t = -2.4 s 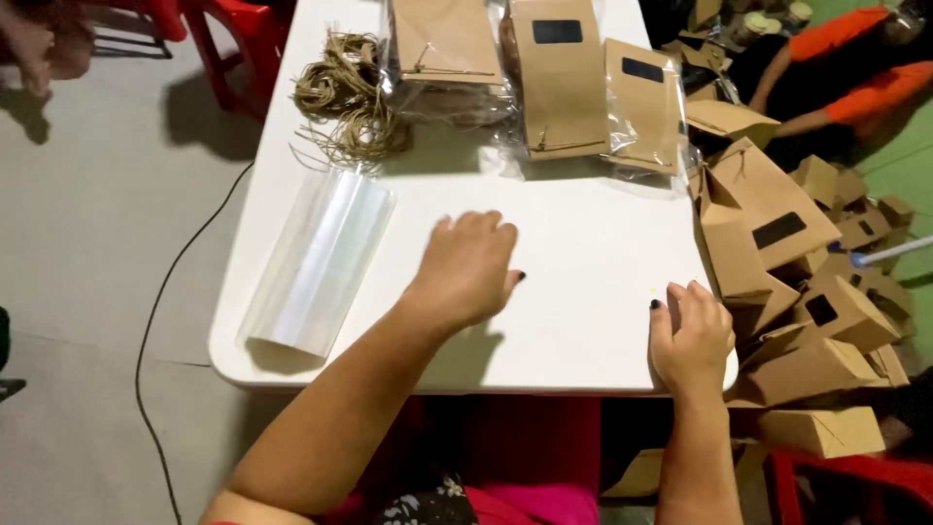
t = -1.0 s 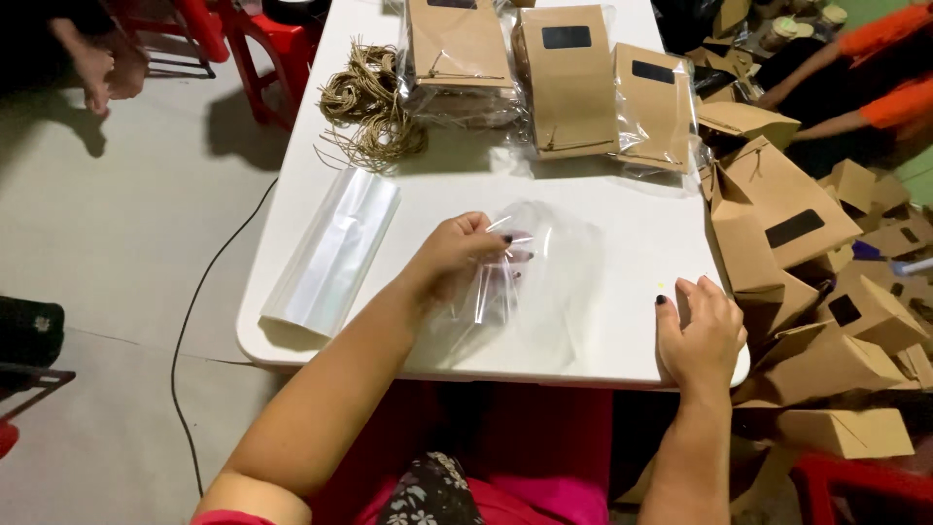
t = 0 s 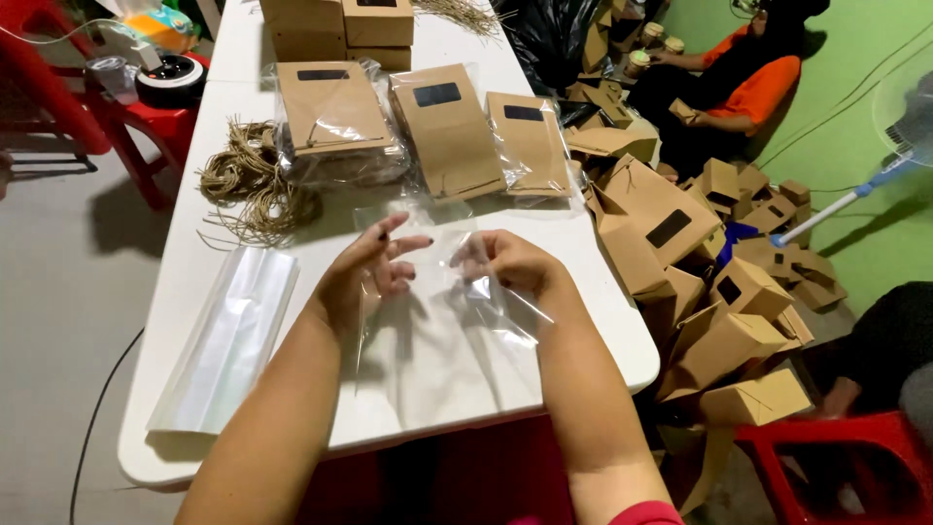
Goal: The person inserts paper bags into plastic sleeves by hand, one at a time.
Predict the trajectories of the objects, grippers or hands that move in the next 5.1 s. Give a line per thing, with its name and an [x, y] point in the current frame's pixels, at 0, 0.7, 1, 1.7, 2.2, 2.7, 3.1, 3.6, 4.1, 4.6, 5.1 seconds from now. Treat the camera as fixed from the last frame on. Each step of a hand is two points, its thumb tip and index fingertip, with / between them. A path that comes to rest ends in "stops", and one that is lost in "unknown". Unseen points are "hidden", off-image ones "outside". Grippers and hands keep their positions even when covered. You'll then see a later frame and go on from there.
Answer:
clear plastic sleeve: [445, 299] [465, 269] [462, 265] [470, 279] [476, 288] [490, 301] [497, 300] [477, 288] [489, 280] stops
brown paper bag with window and twine: [630, 254] [630, 254] [630, 254] [630, 254] [630, 254] [630, 254] [630, 254] [561, 333] [554, 341] stops
left hand: [385, 233]/[405, 219] [368, 231]/[374, 230] [358, 216]/[370, 249] [441, 284]/[427, 293] [431, 281]/[425, 212] [434, 317]/[443, 315] [431, 318]/[440, 315] [425, 323]/[433, 321] [462, 329]/[468, 331] [459, 335]/[465, 336] [454, 335]/[463, 336]
right hand: [458, 277]/[467, 261] [569, 197]/[572, 211] [563, 198]/[553, 203] [433, 309]/[443, 302] [474, 289]/[466, 287] [544, 266]/[547, 256] [628, 284]/[674, 238] [617, 392]/[633, 380] [631, 348]/[630, 294] [559, 199]/[590, 177] [606, 186]/[616, 158]

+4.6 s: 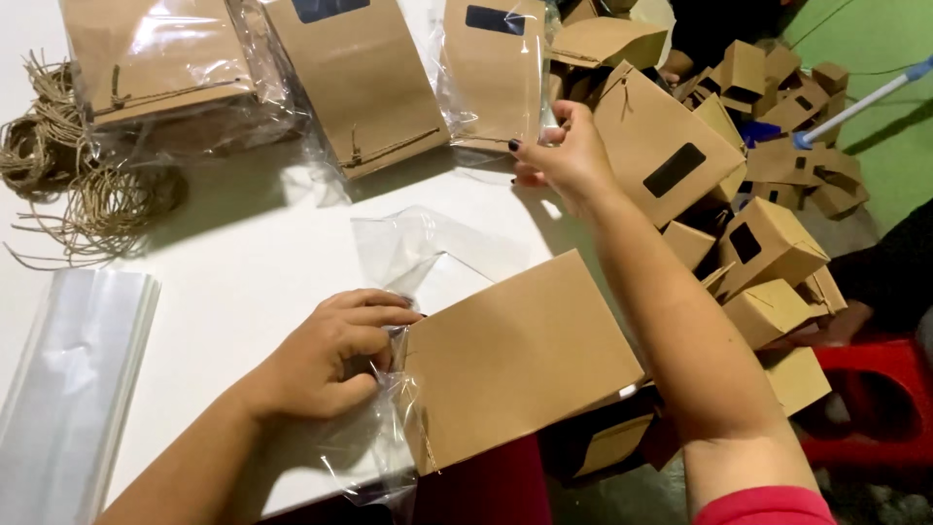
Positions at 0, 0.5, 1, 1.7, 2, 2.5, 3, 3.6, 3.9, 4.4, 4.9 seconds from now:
clear plastic sleeve: [408, 292] [405, 293] [401, 305] [374, 349] [342, 350] [294, 392] [300, 389] [294, 390] [298, 388] [293, 393] [268, 428]
brown paper bag with window and twine: [518, 357] [515, 357] [512, 360] [496, 377] [456, 383] [411, 396] [418, 399] [418, 402] [420, 403] [415, 405] [391, 446]
brown paper bag with window and twine: [660, 146] [660, 146] [655, 140] [696, 265] [599, 294] [544, 330] stops
brown paper bag with window and twine: [761, 312] [761, 312] [761, 312] [761, 312] [761, 312] [761, 312] [761, 312] [759, 324] [902, 303] [615, 314] [591, 324]
plastic-wrapped brown paper bag: [493, 73] [480, 53] stops
left hand: [369, 376]/[378, 377] [360, 378]/[373, 378] [358, 379]/[371, 377] [326, 389]/[338, 389] [336, 429]/[350, 426] [304, 463]/[323, 449] [313, 459]/[328, 445] [315, 460]/[325, 445] [314, 462]/[328, 446] [324, 456]/[329, 442] [288, 481]/[298, 472]
right hand: [516, 147]/[563, 108] [585, 122]/[601, 76] [706, 151]/[748, 130] [770, 330]/[798, 306] [674, 338]/[686, 320] [776, 384]/[834, 371] [751, 358]/[823, 308] [854, 334]/[783, 266] outside [714, 368]/[753, 333] [700, 437]/[768, 404]

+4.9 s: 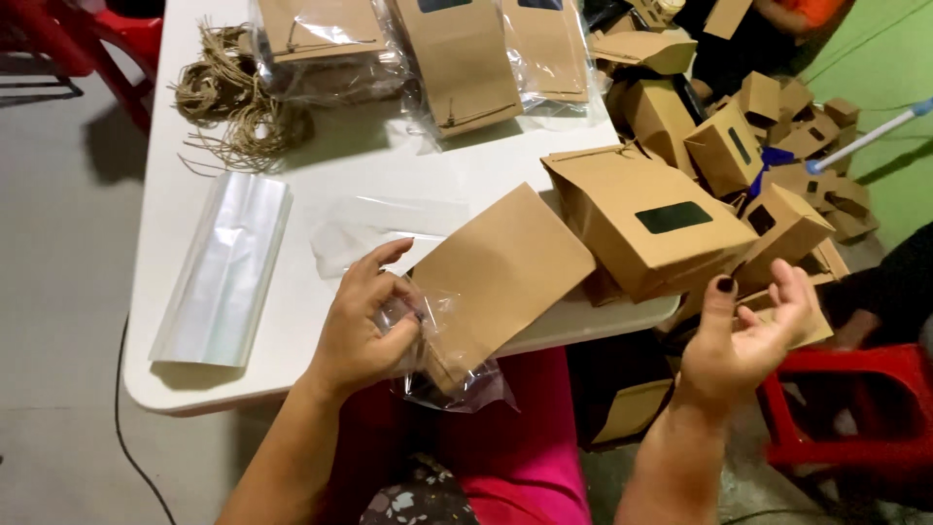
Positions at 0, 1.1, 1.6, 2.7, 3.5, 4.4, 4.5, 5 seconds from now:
clear plastic sleeve: [397, 277] [339, 304] [274, 302] [378, 271] [341, 256] [387, 113] [379, 112] [358, 107]
brown paper bag with window and twine: [496, 284] [470, 292] [465, 316] [490, 347] [423, 353] [432, 312] stops
left hand: [407, 320]/[417, 311] [308, 374]/[302, 369] [157, 336]/[162, 331] [346, 286]/[353, 258] [362, 304]/[373, 290] [370, 136]/[358, 122] [353, 136]/[348, 128] [345, 146]/[340, 133]
right hand: [727, 281]/[778, 267] [466, 387]/[484, 349] [489, 399]/[482, 389] [486, 447]/[471, 434] [416, 436]/[414, 366] [454, 108]/[448, 100] [453, 127]/[448, 118] [407, 169]/[416, 118]

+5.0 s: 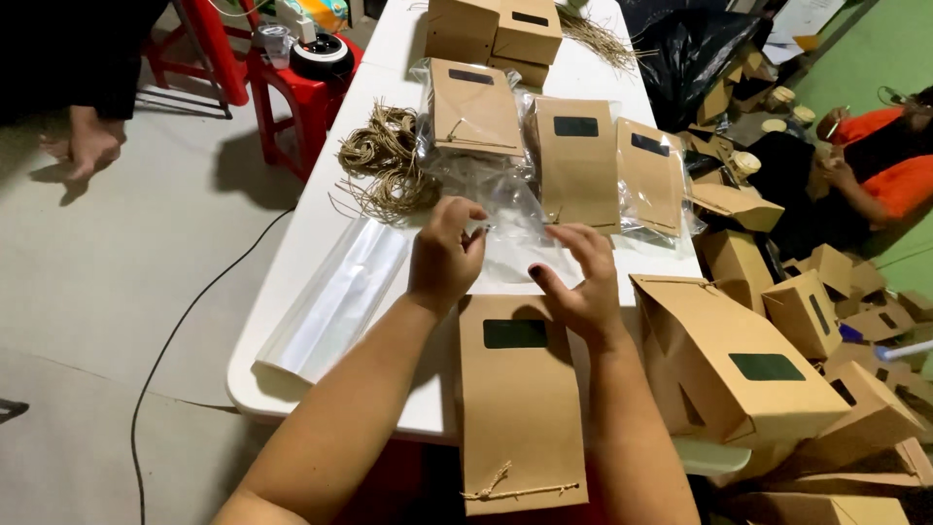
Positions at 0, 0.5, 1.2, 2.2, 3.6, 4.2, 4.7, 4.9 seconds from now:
clear plastic sleeve: [499, 204] [521, 211] [532, 218] [517, 214] [528, 213] [521, 212] [621, 215] [595, 220]
left hand: [475, 230]/[479, 220] [498, 242]/[503, 241] [523, 245]/[518, 253] [494, 241]/[497, 240] [480, 236]/[498, 213] [503, 241]/[514, 209] [622, 282]/[663, 285] [553, 245]/[581, 228]
right hand: [531, 266]/[549, 227] [566, 241]/[566, 244] [618, 238]/[625, 237] [614, 235]/[615, 241] [598, 238]/[603, 233] [589, 245]/[576, 244] [599, 235]/[636, 210] [585, 243]/[594, 229]

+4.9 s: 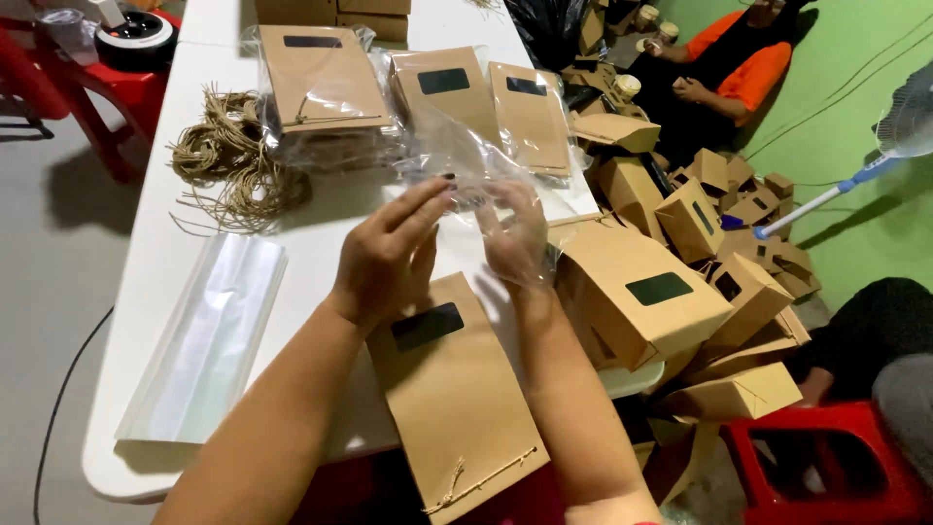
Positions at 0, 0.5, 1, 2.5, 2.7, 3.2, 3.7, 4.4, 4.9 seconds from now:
clear plastic sleeve: [474, 182] [438, 174] [435, 182] [437, 208] [435, 207] [400, 160] [392, 133] [429, 167] [443, 189]
left hand: [431, 222]/[452, 198] [418, 237]/[449, 210] [363, 205]/[377, 210] [369, 189]/[377, 189] [378, 201]/[378, 191] [297, 150]/[302, 148] [232, 149]/[238, 140] [326, 166]/[315, 171] [393, 192]/[370, 199]
right hand: [475, 205]/[480, 189] [524, 193]/[511, 162] [477, 202]/[488, 185] [506, 196]/[501, 188] [505, 189]/[505, 186] [464, 213]/[520, 169] [471, 209]/[502, 171] [476, 206]/[480, 179] [483, 249]/[439, 180]

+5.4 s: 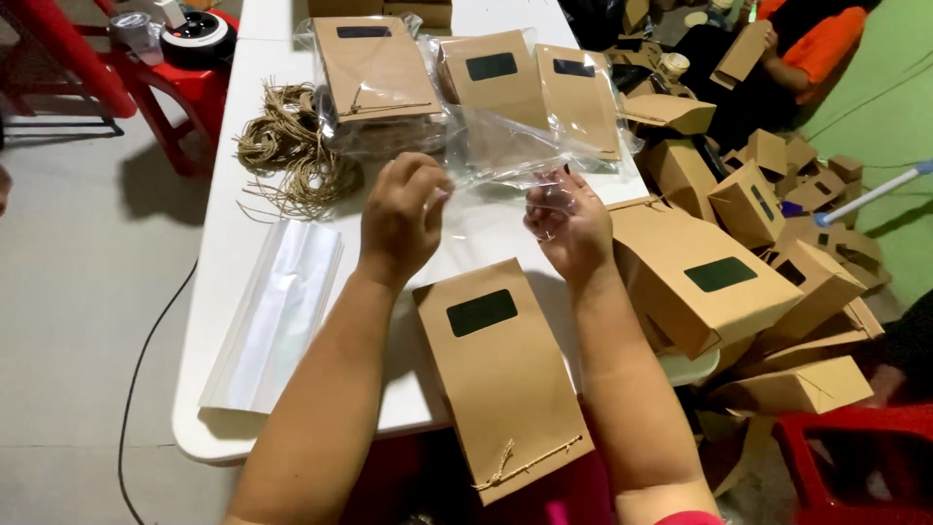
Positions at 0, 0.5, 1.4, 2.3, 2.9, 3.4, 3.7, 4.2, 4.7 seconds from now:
clear plastic sleeve: [510, 160] [503, 160] [484, 165] [489, 174] [498, 176] [487, 180] [464, 186] [477, 194] [486, 197]
left hand: [446, 188]/[444, 192] [444, 178]/[452, 172] [422, 168]/[409, 183] [411, 183]/[441, 198] [427, 185]/[449, 162] [433, 197]/[463, 168] [428, 201]/[461, 168] [438, 214]/[460, 168] [449, 225]/[480, 180]
right hand: [557, 167]/[552, 177] [560, 175]/[584, 184] [538, 185]/[531, 171] [541, 181]/[558, 170] [516, 200]/[508, 201] [480, 230]/[475, 215] [579, 330]/[568, 310] [548, 473]/[539, 425] [546, 450]/[535, 419]

